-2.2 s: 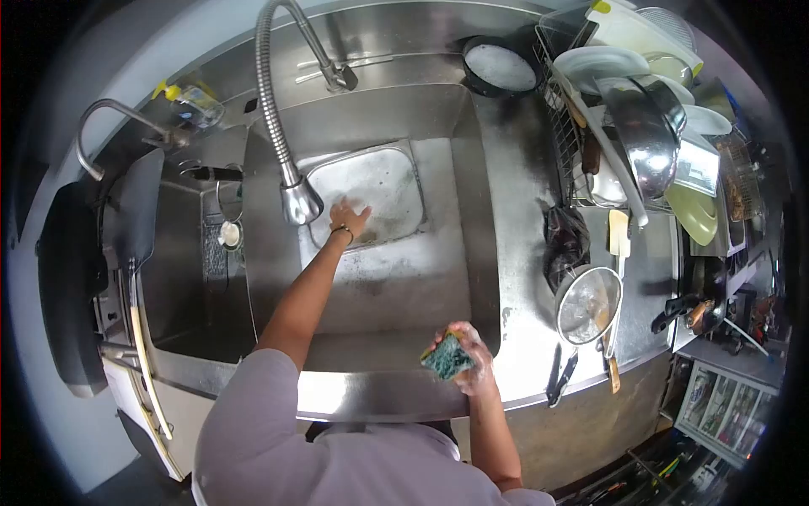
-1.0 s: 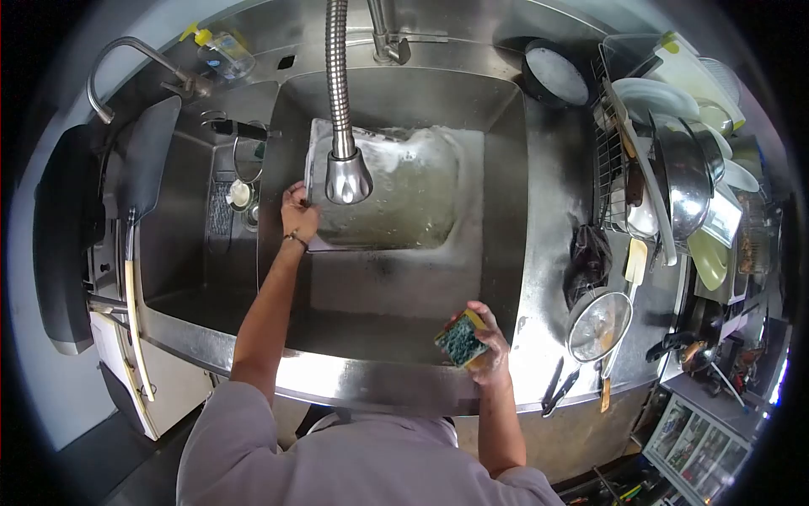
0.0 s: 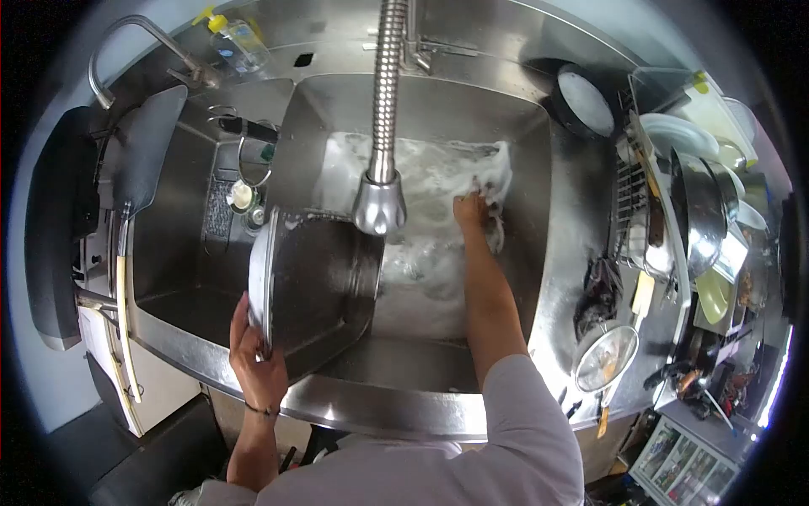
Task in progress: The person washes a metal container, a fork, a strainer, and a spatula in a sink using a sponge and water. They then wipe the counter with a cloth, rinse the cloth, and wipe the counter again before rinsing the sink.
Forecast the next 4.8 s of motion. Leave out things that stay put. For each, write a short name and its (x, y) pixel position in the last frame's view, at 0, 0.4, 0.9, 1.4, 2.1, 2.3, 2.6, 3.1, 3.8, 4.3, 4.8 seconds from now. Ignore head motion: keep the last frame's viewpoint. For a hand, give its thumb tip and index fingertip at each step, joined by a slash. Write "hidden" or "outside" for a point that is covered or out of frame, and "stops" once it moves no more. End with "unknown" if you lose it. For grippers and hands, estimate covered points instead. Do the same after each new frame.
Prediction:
rectangular stainless steel pan: (316, 285) (272, 290) (290, 280) (361, 221) (375, 234) (376, 234) (380, 238) (364, 232) (368, 236) (374, 228) (399, 256)
yellow and green sponge: (406, 230) (371, 205) hidden hidden (403, 232) (403, 232) (403, 232) (403, 232) (403, 232) (407, 211) (388, 231)
metal fork: hidden hidden hidden hidden hidden hidden (435, 251) (443, 229) (477, 214) (420, 236) (379, 253)
left hand: (266, 336)/(265, 332) (239, 351)/(235, 341) (253, 342)/(249, 338) (310, 253)/(306, 245) (314, 258)/(308, 247) (315, 259)/(309, 248) (321, 261)/(315, 252) (308, 256)/(301, 244) (317, 250)/(317, 238) (316, 250)/(310, 236) (386, 273)/(358, 240)
right hand: (460, 199)/(470, 193) (350, 229)/(349, 212) (433, 280)/(436, 264) (408, 212)/(418, 201) (422, 229)/(432, 213) (426, 228)/(438, 212) (440, 216)/(458, 201) (458, 191)/(459, 196) (471, 178)/(464, 183) (398, 224)/(408, 215) (384, 232)/(378, 239)

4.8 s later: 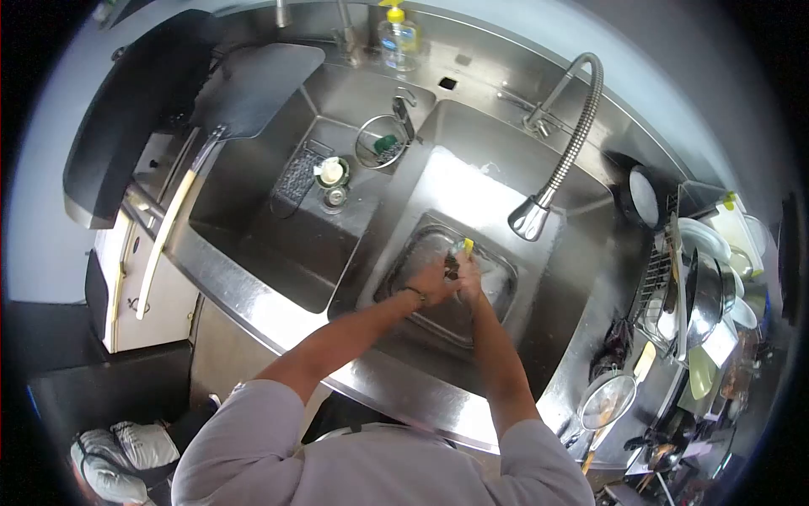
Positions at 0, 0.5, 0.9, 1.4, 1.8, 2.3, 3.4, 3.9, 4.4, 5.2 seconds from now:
rectangular stainless steel pan: (449, 281) (449, 281) (449, 281) (449, 281) (449, 281) (465, 271) (459, 251) (460, 250) (462, 245) (459, 252)
yellow and green sponge: (465, 250) (490, 263) (501, 245) (525, 291) (545, 277) (640, 187) (449, 231) (461, 276) (432, 268) (472, 218)
metal fork: (451, 266) (467, 277) (466, 271) (581, 307) (614, 323) stops
left hand: (460, 282)/(442, 249) (453, 293)/(448, 298) (453, 291)/(441, 294) (555, 339)/(551, 346) (580, 331)/(583, 322) (426, 237)/(417, 228) (434, 240)/(431, 214) (434, 236)/(428, 213) stops
right hand: (460, 250)/(452, 255) (490, 245)/(479, 250) (483, 244)/(485, 239) (532, 280)/(521, 283) (533, 280)/(535, 278) (630, 188)/(645, 180) (440, 238)/(453, 244) (446, 259)/(454, 259) (410, 280)/(405, 276) (477, 213)/(488, 223)

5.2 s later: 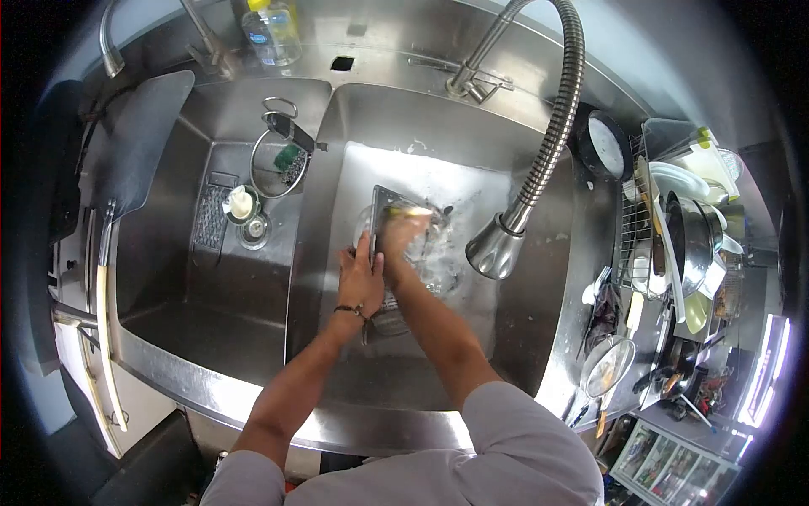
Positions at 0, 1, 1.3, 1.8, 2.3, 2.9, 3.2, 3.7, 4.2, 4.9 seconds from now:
rectangular stainless steel pan: (407, 259) (397, 252) (391, 257) (386, 243) (379, 238) (376, 234) (369, 232) (372, 242) (424, 269) (394, 224)
yellow and green sponge: (411, 215) (437, 225) (400, 189) (385, 266) (373, 246) (375, 254) (376, 259) (359, 313) (475, 243) (400, 263)
left hand: (376, 254)/(357, 229) (360, 248)/(345, 221) (364, 265)/(358, 226) (355, 261)/(348, 219) (352, 260)/(344, 216) (345, 257)/(342, 211) (341, 255)/(335, 211) (348, 247)/(332, 208) (394, 255)/(379, 255) (340, 227)/(350, 244)
right hand: (416, 208)/(430, 213) (448, 217)/(448, 214) (394, 191)/(397, 177) (378, 269)/(387, 259) (371, 242)/(376, 232) (363, 210)/(372, 204) (358, 255)/(366, 238) (345, 327)/(336, 303) (444, 252)/(454, 245) (399, 266)/(406, 243)

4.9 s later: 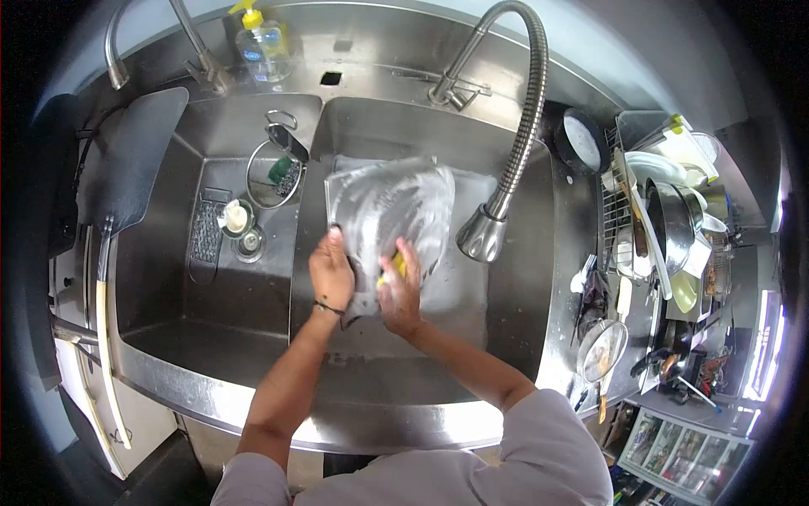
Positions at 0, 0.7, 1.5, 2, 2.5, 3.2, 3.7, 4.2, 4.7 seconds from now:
rectangular stainless steel pan: (387, 225) (385, 259) (383, 267) (404, 287) (428, 273) (428, 281) (446, 283) (434, 295) (355, 319)
yellow and green sponge: (393, 266) (586, 123) (583, 145) stops
left hand: (337, 230)/(346, 247) (341, 233)/(342, 253) (344, 235)/(347, 253) (376, 254)/(373, 271) (323, 233)/(347, 250) (403, 283)/(401, 254) (425, 283)/(384, 243) (363, 310)/(344, 277) (293, 367)/(264, 324)
right hand: (394, 265)/(399, 243) (586, 110)/(599, 105) (393, 276)/(397, 247) (425, 246)/(426, 226) (525, 270)/(506, 261) (430, 289)/(428, 281) (402, 343)/(411, 305) (387, 306)/(383, 258) (428, 258)/(440, 237)

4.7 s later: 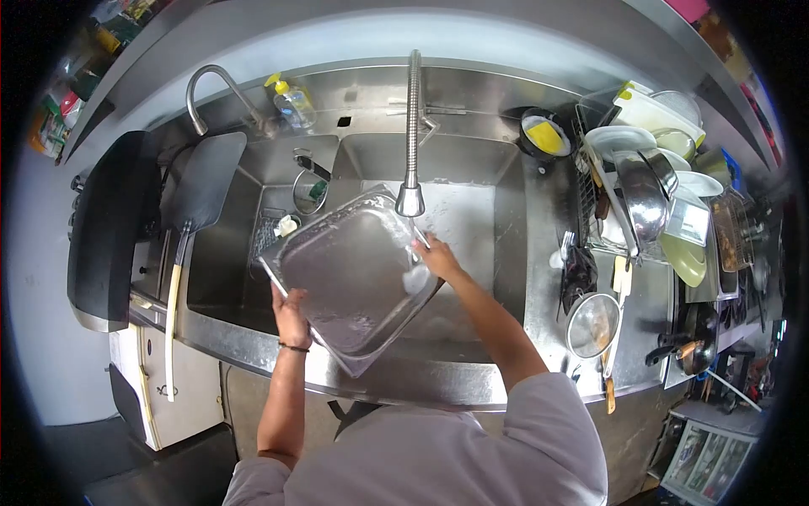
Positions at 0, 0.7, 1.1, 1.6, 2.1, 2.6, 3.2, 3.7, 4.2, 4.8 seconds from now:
rectangular stainless steel pan: (354, 278) (410, 257) (445, 251) (420, 256) (475, 253) (417, 244) (382, 256) (440, 262) (432, 252) (401, 251)
left hand: (302, 292)/(289, 268) (362, 269)/(367, 232) (445, 235)/(453, 210) (359, 248)/(351, 249) (414, 240)/(397, 230) (346, 237)/(337, 233) (386, 315)/(381, 314) (473, 299)/(482, 291) (403, 247)/(426, 227) (345, 247)/(338, 236)
right hand: (417, 242)/(431, 229) (447, 252)/(450, 251) (464, 257)/(454, 265) (484, 252)/(486, 231) (537, 296)/(545, 241) (465, 253)/(470, 246) (436, 236)/(427, 230) (453, 261)/(445, 255) (456, 253)/(448, 246) (464, 223)/(476, 215)

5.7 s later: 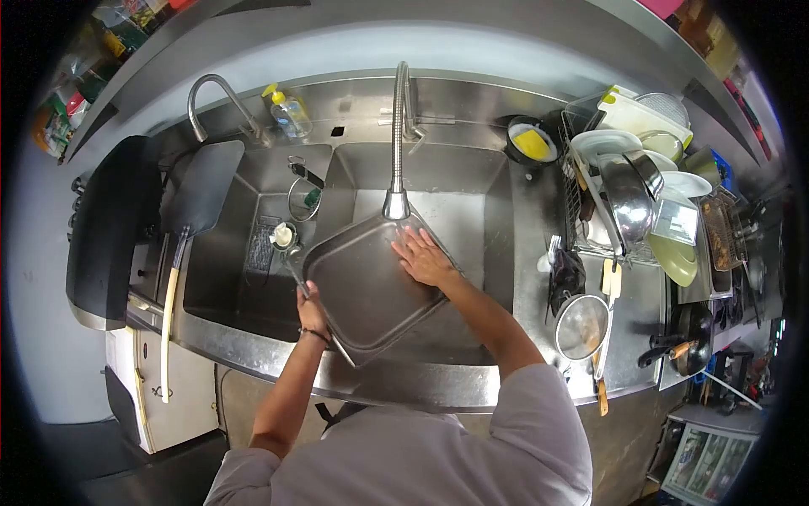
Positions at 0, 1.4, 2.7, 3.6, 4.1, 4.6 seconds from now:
rectangular stainless steel pan: (370, 281) (470, 250) (397, 263) (405, 268) (451, 281) (370, 274)
left hand: (309, 280)/(311, 277) (409, 264)/(408, 265) (358, 303)/(359, 278) (339, 244)/(323, 243) (383, 286)/(382, 277) (313, 302)/(304, 250)
right hand: (403, 264)/(398, 240) (538, 277)/(547, 257) (440, 217)/(436, 212) (474, 257)/(480, 262) (515, 242)/(523, 226) (435, 274)/(429, 276)

